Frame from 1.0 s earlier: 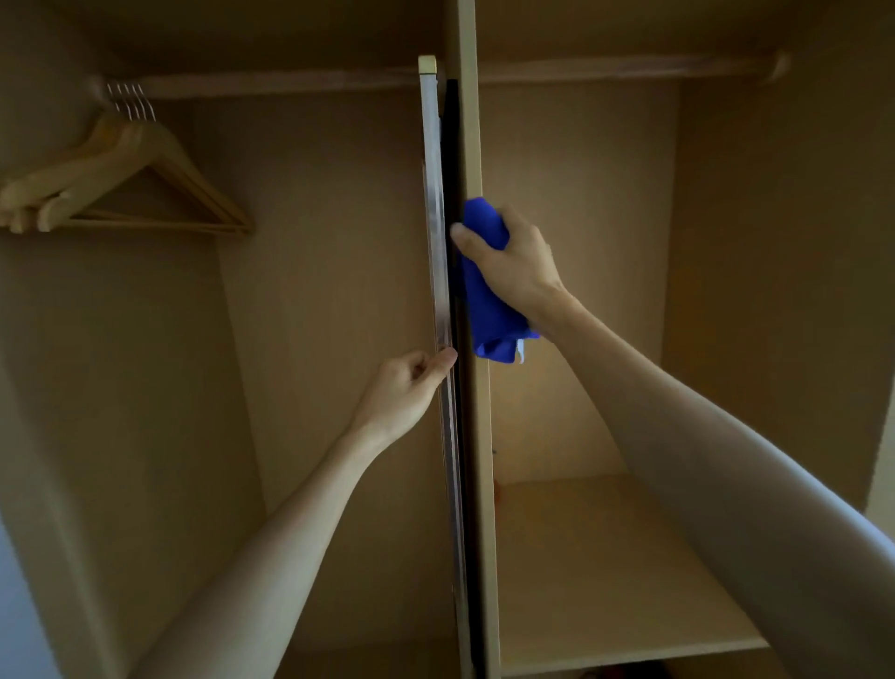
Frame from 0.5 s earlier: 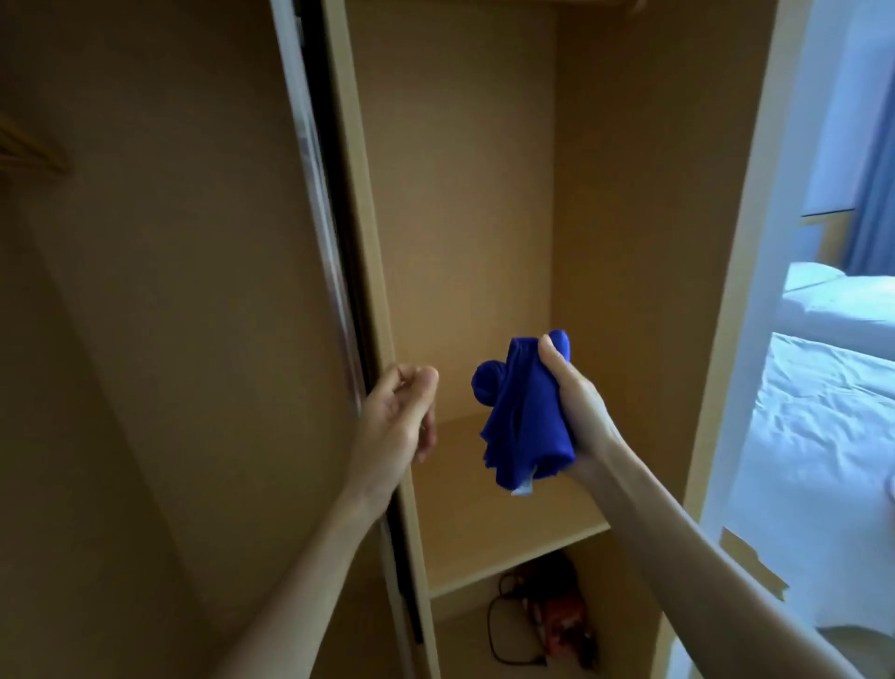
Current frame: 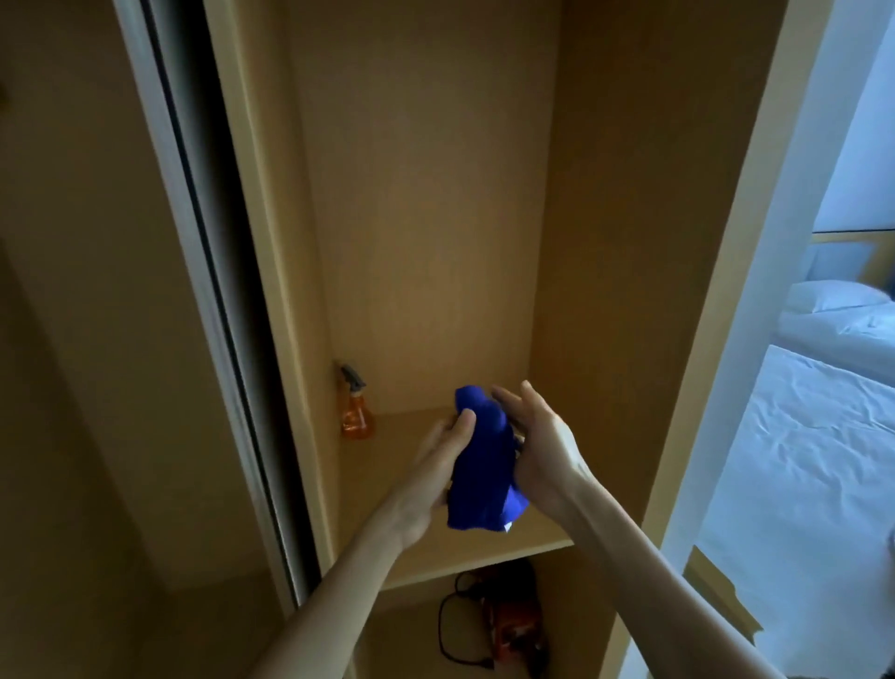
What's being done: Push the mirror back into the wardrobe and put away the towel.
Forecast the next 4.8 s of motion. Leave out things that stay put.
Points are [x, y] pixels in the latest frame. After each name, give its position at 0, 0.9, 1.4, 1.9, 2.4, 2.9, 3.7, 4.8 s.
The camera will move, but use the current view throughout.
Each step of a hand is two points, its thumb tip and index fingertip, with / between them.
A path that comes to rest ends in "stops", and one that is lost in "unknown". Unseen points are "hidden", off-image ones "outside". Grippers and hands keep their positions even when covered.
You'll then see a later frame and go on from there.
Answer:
blue towel: [484, 462] [497, 482] [485, 482] [492, 481] [485, 477] [498, 516] [492, 498] [483, 527]
left hand: [474, 412]/[489, 418] [483, 440]/[476, 459] [540, 549]/[546, 564] [511, 464]/[512, 465] [457, 456]/[464, 464] [437, 517]/[448, 505] [428, 517]/[438, 513] [463, 535]/[443, 518]
right hand: [518, 387]/[485, 393] [519, 429]/[513, 443] [510, 413]/[504, 416] [494, 440]/[491, 448] [524, 451]/[522, 460] [535, 496]/[535, 495] [559, 506]/[559, 499] [504, 511]/[506, 507]

